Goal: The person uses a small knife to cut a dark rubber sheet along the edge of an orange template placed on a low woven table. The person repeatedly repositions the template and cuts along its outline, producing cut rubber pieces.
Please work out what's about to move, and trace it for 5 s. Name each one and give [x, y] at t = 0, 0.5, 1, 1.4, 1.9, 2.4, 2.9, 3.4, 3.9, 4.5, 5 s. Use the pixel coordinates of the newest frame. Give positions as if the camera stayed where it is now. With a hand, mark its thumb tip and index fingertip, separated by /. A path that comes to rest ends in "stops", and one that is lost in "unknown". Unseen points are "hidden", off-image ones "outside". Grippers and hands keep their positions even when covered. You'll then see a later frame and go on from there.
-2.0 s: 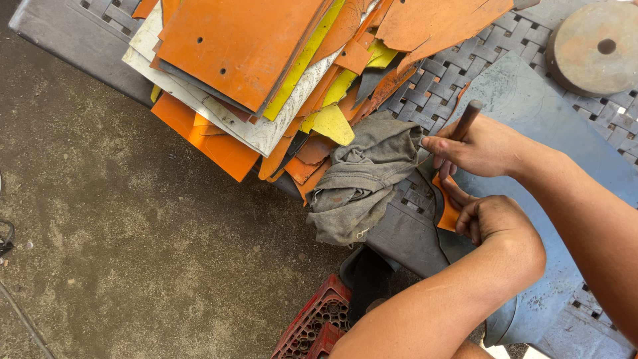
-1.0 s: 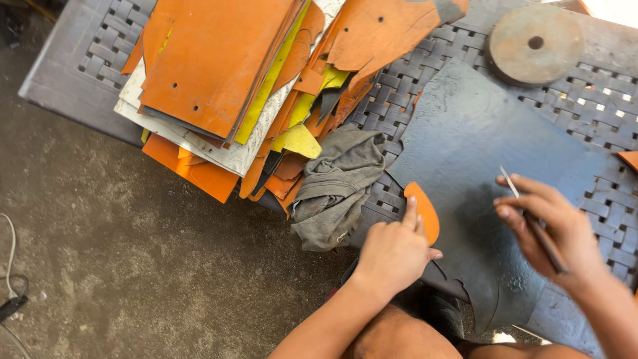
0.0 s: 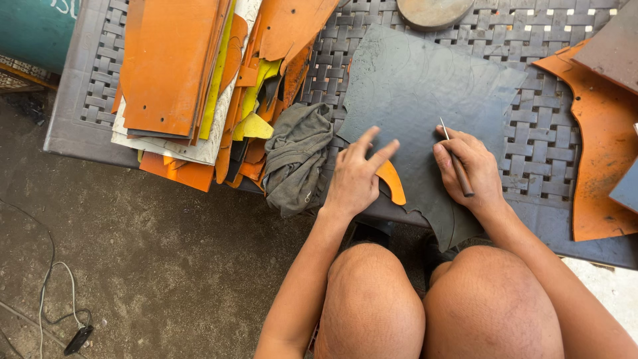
small knife with brown handle: [457, 162] [456, 165] [441, 185] [443, 183] [448, 186] [448, 185] [447, 184] [447, 185] [444, 186] [505, 198] [499, 203]
small curved orange template: [392, 181] [400, 174] [406, 174] [409, 176] [412, 174] [411, 175] [410, 177] [410, 177] [410, 178] [410, 193] [396, 203]
left hand: [370, 171]/[394, 146] [405, 197]/[398, 170] [406, 198]/[408, 169] [406, 199]/[404, 170] [400, 197]/[404, 178] [401, 197]/[402, 182] [399, 198]/[402, 183] [398, 199]/[402, 184] [412, 201]/[399, 180] [395, 201]/[397, 163] [384, 214]/[381, 186]
right hand: [437, 150]/[441, 146] [430, 159]/[434, 149] [408, 212]/[418, 167] [411, 213]/[421, 169] [425, 203]/[421, 173] [428, 202]/[421, 175] [429, 204]/[420, 176] [429, 205]/[419, 176] [425, 205]/[417, 177] [478, 191]/[483, 180] [475, 194]/[478, 186]

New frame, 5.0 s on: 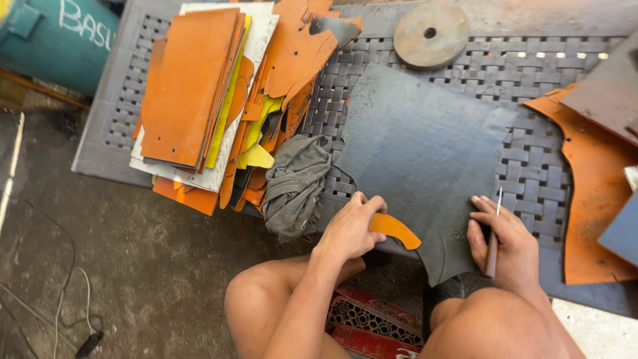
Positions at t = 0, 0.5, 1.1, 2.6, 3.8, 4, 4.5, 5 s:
small knife with brown handle: [494, 235] [478, 230] [500, 252] [462, 223] [435, 221] stops
small curved orange template: [395, 228] [397, 209] [397, 216] [404, 201] stops
left hand: [383, 239]/[381, 212] [409, 231]/[388, 213] [358, 203]/[363, 177] [396, 218]/[395, 183] [399, 218]/[404, 190] [399, 218]/[404, 190] [397, 217]/[403, 191] [382, 204]/[404, 188]
right hand: [471, 225]/[474, 217] [443, 229]/[460, 206] [463, 248]/[485, 228] [426, 241]/[446, 217] [406, 231]/[418, 211] stops

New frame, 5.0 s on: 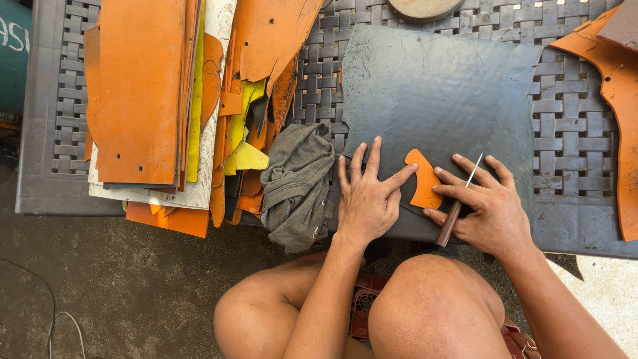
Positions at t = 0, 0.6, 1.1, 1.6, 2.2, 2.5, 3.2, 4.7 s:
left hand: [393, 189]/[416, 167] [393, 188]/[414, 167] [412, 200]/[415, 167] [414, 197]/[418, 166] [413, 197]/[418, 167] [412, 198]/[418, 168] [396, 191]/[417, 166] [394, 189]/[415, 163]

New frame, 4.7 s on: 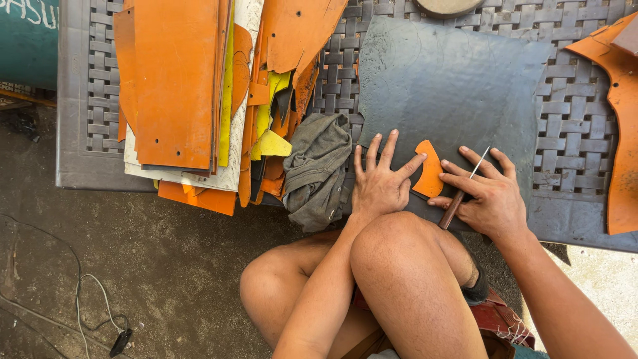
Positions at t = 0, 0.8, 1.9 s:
left hand: [405, 180]/[426, 156] [425, 191]/[422, 156] [423, 187]/[421, 163]
right hand: [430, 205]/[444, 179] [431, 203]/[444, 177] [442, 194]/[450, 172]

